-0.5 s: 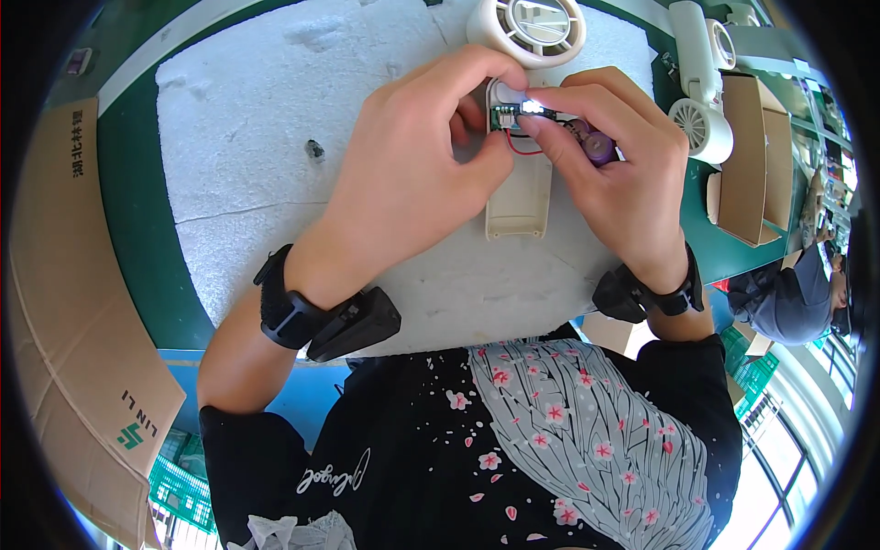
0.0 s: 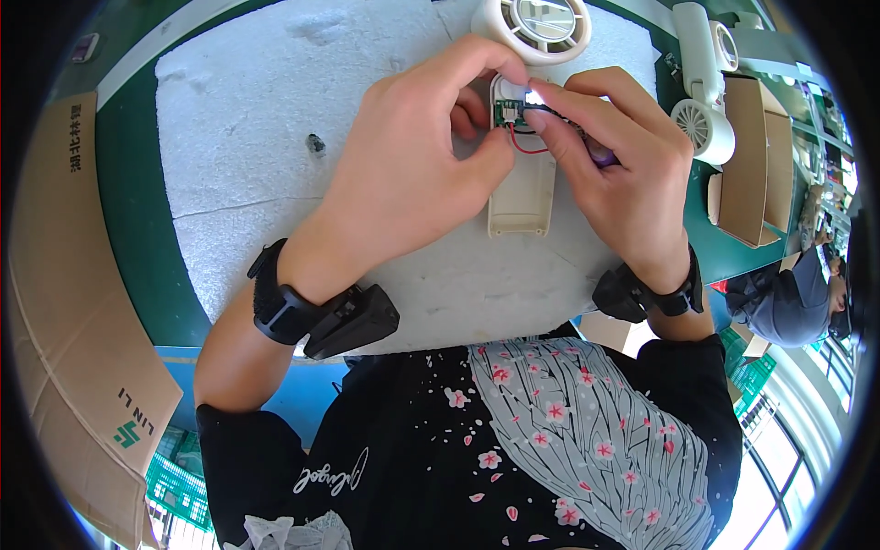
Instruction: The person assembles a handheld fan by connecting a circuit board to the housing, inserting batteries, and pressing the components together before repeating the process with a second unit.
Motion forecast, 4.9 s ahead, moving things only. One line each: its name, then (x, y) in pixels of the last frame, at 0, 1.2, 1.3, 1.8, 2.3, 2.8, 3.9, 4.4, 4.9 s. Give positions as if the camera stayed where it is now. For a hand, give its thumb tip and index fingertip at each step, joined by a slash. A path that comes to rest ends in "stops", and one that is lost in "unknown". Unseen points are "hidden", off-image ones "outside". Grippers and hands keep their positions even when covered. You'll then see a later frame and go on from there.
white handheld fan housing with circuit board: (524, 103) (491, 78) (492, 78) (490, 78) (489, 78) (487, 72) (481, 73) (489, 79) (491, 75)
purple battery pack: (600, 151) (566, 132) (566, 133) (559, 129) (553, 129) (546, 119) (572, 172) (592, 165) (525, 189)
left hand: (484, 134)/(510, 81) (466, 119)/(506, 82) (466, 119)/(508, 81) (467, 104)/(503, 74) (457, 108)/(496, 79) (461, 106)/(498, 72) (454, 106)/(492, 63) (472, 114)/(500, 70) (479, 108)/(500, 73)
right hand: (539, 118)/(542, 89) (588, 126)/(604, 102) (582, 148)/(597, 126) (582, 156)/(585, 139) (580, 155)/(588, 146) (582, 140)/(592, 134) (574, 204)/(515, 100) (633, 249)/(547, 103) (539, 259)/(514, 127)

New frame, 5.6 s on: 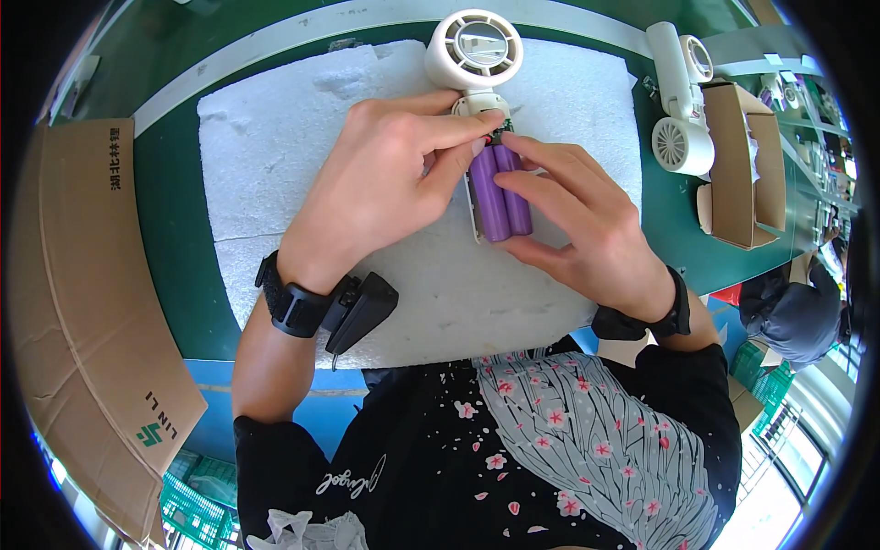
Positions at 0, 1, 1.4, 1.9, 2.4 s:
white handheld fan housing with circuit board: (484, 113) (493, 120) (494, 110) (498, 120) outside
purple battery pack: (500, 194) (509, 197) (507, 189) (510, 198) outside
left hand: (464, 144)/(497, 118) (482, 184)/(502, 123) (491, 182)/(504, 121) (495, 184)/(512, 122) (373, 68)/(333, 5)
right hand: (515, 239)/(506, 182) (523, 245)/(539, 207) (515, 233)/(507, 143) (523, 233)/(501, 162) (527, 44)/outside

